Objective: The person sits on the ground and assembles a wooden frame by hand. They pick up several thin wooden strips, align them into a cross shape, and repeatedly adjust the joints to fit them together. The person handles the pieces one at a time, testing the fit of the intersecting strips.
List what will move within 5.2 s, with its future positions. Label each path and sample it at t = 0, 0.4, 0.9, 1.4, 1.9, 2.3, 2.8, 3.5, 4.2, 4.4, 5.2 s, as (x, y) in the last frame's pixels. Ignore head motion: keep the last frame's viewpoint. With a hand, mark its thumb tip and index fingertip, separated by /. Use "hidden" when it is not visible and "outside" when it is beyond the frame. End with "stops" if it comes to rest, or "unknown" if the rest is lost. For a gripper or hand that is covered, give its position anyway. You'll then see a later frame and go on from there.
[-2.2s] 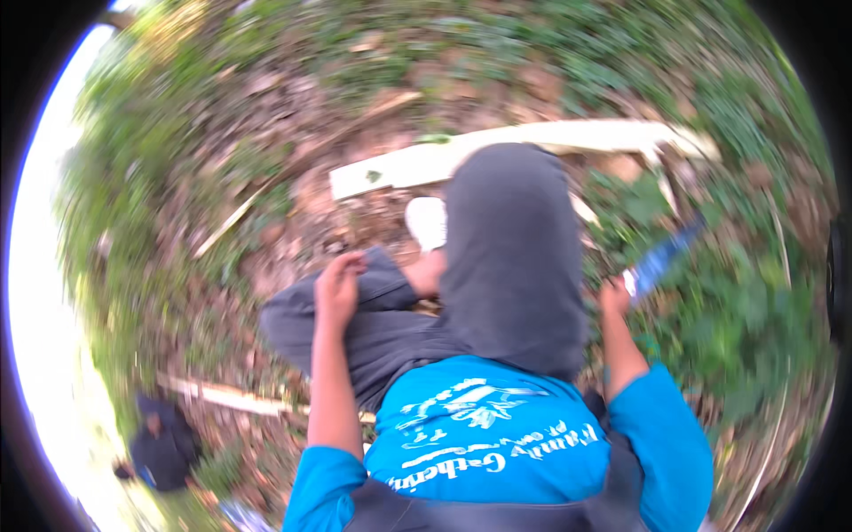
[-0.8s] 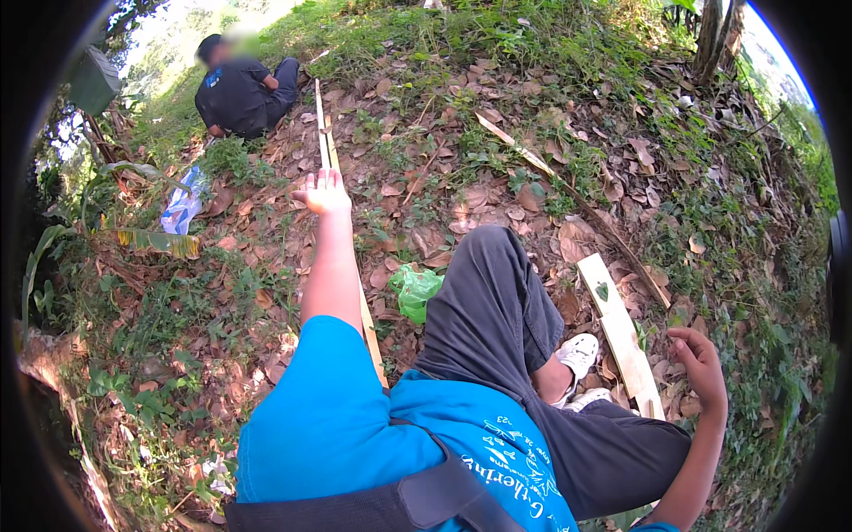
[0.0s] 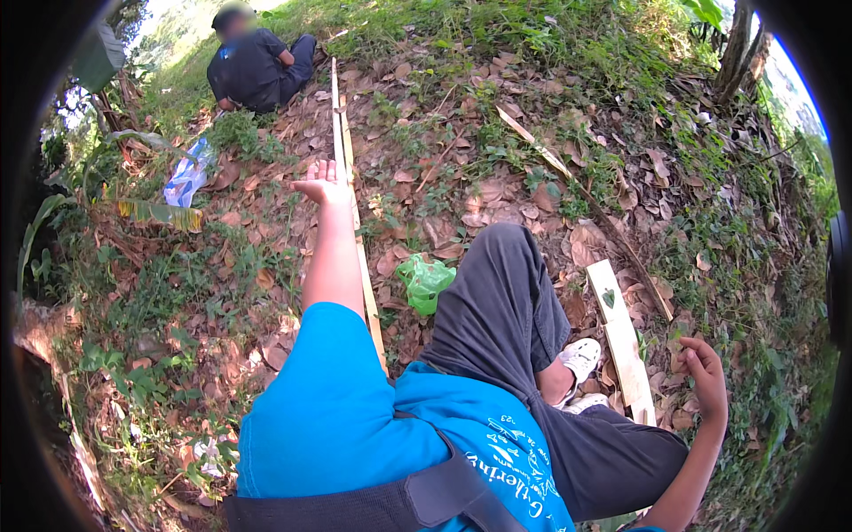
bunch of metal nails: hidden hidden hidden hidden hidden hidden hidden hidden (276, 82) (276, 82) (302, 113)
left hand: (287, 186)/(310, 166) (285, 189)/(308, 168) (274, 200)/(296, 179) (278, 199)/(302, 176) (288, 201)/(313, 180) (297, 202)/(322, 184) (281, 198)/(306, 176) (284, 206)/(315, 180) (291, 140)/(308, 132) (279, 127)/(294, 119) (279, 127)/(295, 111)
right hand: (689, 351)/(681, 341) (691, 353)/(685, 343) (691, 357)/(684, 347) (694, 361)/(687, 350) (701, 367)/(694, 357) (702, 363)/(696, 353) (698, 348)/(691, 340) (704, 320)/(699, 310) (750, 432)/(748, 428) (741, 430)/(740, 428) (748, 411)/(746, 412)

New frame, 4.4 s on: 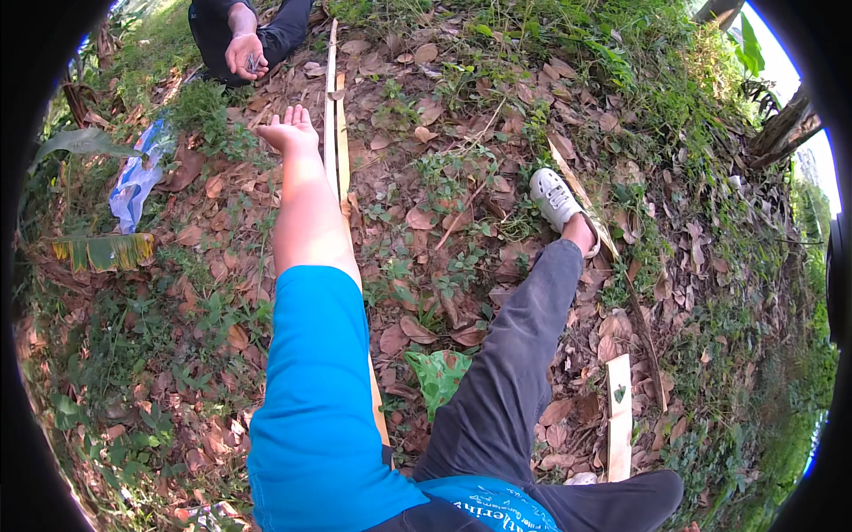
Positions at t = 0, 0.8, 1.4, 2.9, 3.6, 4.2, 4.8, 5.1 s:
bunch of metal nails: (252, 63) (285, 108) (559, 303) (677, 500) (615, 373) hidden hidden hidden
single metal nail: hidden hidden hidden (702, 513) (687, 496) (691, 485) (725, 502) (723, 528)
left hand: (251, 131)/(275, 115) (252, 125)/(277, 101) (539, 266)/(554, 257) (674, 449)/(686, 467) (607, 352)/(613, 344) (586, 338)/(593, 319) (547, 365)/(547, 355) (561, 386)/(563, 371)
right hand: (695, 517)/(694, 513) (704, 511)/(703, 509) (747, 465)/(746, 454) (699, 517)/(695, 515) (687, 503)/(688, 490) (691, 492)/(691, 481) (719, 507)/(721, 497) (717, 527)/(728, 517)

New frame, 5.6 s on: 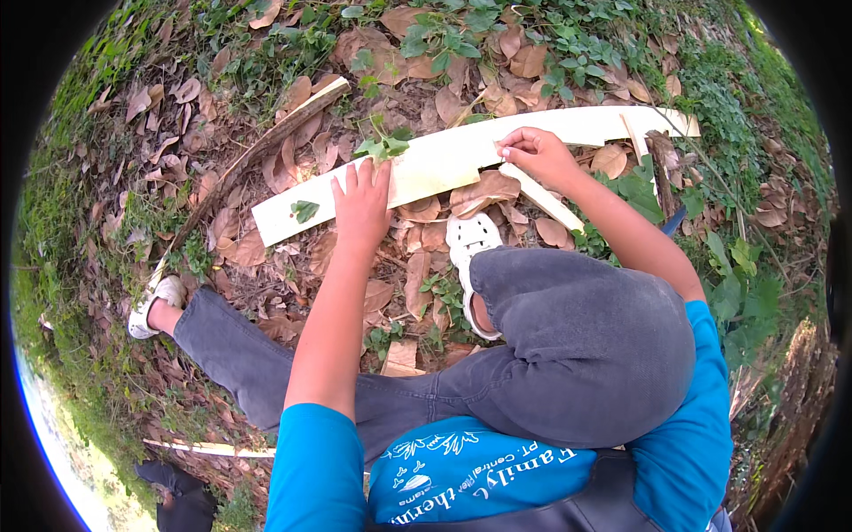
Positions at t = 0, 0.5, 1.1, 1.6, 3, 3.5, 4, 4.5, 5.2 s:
single metal nail: (497, 144) (411, 144) (406, 147) hidden hidden hidden hidden hidden hidden
short wide pale wooden plank: (421, 170) (371, 181) (354, 192) stops
short thick wooden stick: (542, 137) (542, 137) (542, 137) (534, 128) (499, 156) (462, 121) (460, 130) (465, 140) (473, 163)
left hand: (386, 213)/(383, 162) (347, 221)/(333, 174) (409, 153)/(400, 146) (402, 149)/(397, 147) (405, 150)/(402, 147) (408, 149)/(403, 144) (409, 151)/(406, 149) (410, 152)/(406, 150) (420, 157)/(410, 146)
right hand: (504, 151)/(502, 145) (418, 148)/(415, 142) (412, 147)/(408, 140) (491, 112)/(488, 104) (508, 184)/(515, 177) (475, 189)/(482, 154) (472, 192)/(479, 156) (482, 192)/(487, 160) (492, 207)/(491, 176)

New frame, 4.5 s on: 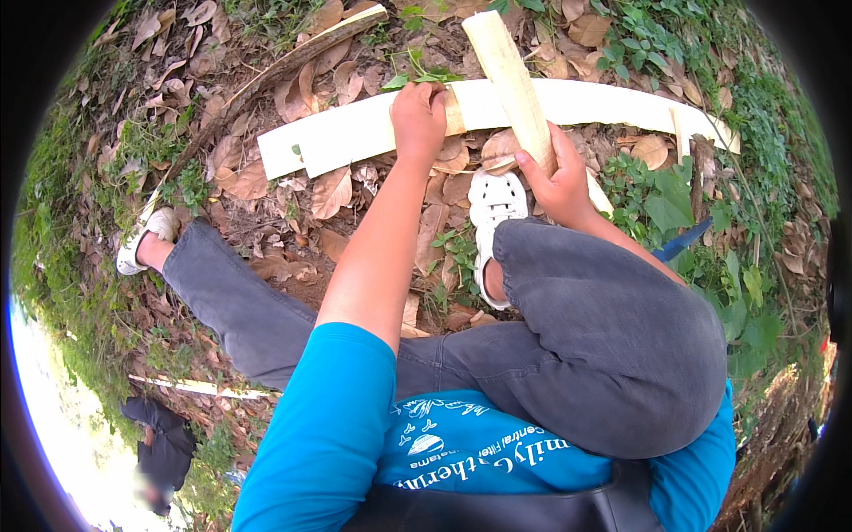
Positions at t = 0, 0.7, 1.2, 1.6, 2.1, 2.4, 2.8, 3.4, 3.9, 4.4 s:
short wide pale wooden plank: (377, 129) (377, 129) (370, 131) (329, 139) (327, 140) (332, 138) (323, 137) stops
short thick wooden stick: (513, 93) (514, 120) (505, 106) (474, 96) (534, 36) outside (406, 90) (414, 137) (410, 127) (410, 139)
left hand: (443, 96)/(440, 93) (454, 103)/(445, 90) (391, 154)/(382, 105) (359, 163)/(332, 119) (354, 163)/(331, 121) (339, 165)/(321, 122) (388, 113)/(370, 92) (379, 107)/(372, 104) stops
right hand: (522, 154)/(533, 120) (526, 171)/(529, 138) (520, 159)/(527, 128) (498, 149)/(502, 114) (565, 107)/(565, 65) (658, 65)/(657, 10) (418, 146)/(422, 141) (412, 178)/(438, 153) (418, 182)/(423, 149) (420, 190)/(424, 159)

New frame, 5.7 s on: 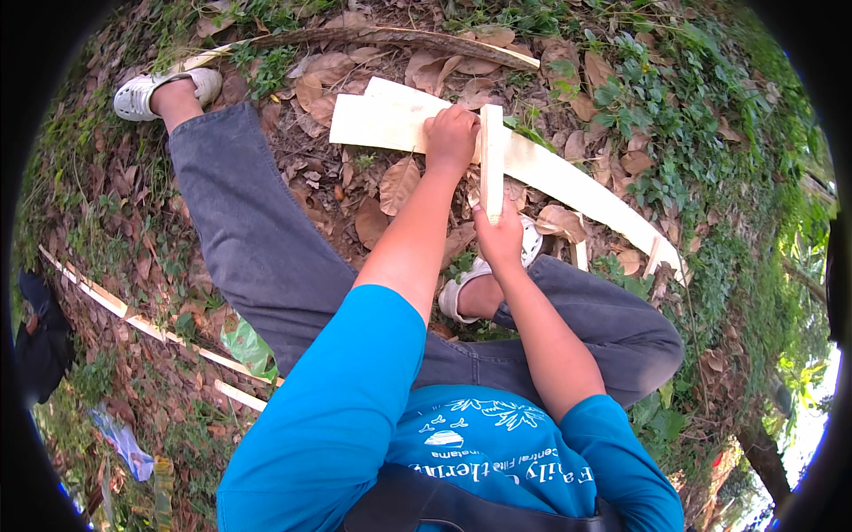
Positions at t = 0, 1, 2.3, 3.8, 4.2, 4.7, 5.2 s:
short wide pale wooden plank: (421, 116) (419, 117) (420, 129) (415, 157) stops
short thick wooden stick: (493, 165) (537, 119) (503, 146) (478, 153) (512, 133) (471, 153) (470, 148)
left hand: (481, 127)/(478, 124) (478, 127)/(475, 124) (363, 160)/(382, 104) (381, 207)/(366, 148) stops
right hand: (478, 205)/(491, 187) (496, 178)/(510, 160) (485, 189)/(498, 177) (475, 189)/(488, 172) (496, 178)/(514, 162) (466, 193)/(480, 175) (466, 188)/(481, 169)

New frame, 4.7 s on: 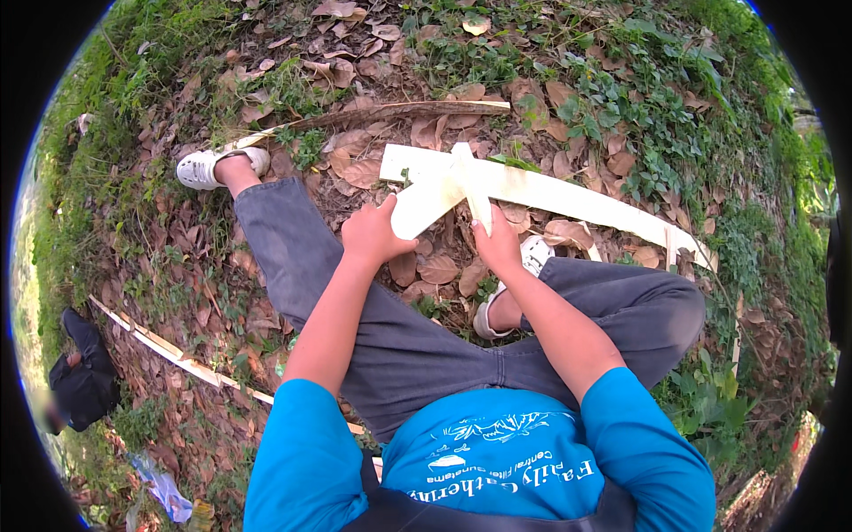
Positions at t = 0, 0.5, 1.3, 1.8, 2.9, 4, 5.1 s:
short wide pale wooden plank: (429, 199) (429, 202) (432, 200) (432, 202) (424, 207) (406, 195) (423, 199)
short thick wooden stick: (474, 189) (473, 185) (491, 156) (515, 136) (508, 171) (478, 192) (465, 190)
left hand: (411, 244)/(391, 199) (412, 244)/(392, 199) (415, 243)/(395, 203) (413, 247)/(392, 208) (407, 238)/(386, 218) (368, 214)/(374, 185) (407, 239)/(385, 207)
right hand: (477, 222)/(486, 206) (476, 218)/(486, 202) (492, 194)/(506, 178) (500, 171)/(512, 161) (497, 198)/(507, 187) (501, 218)/(500, 190) (464, 204)/(482, 184)

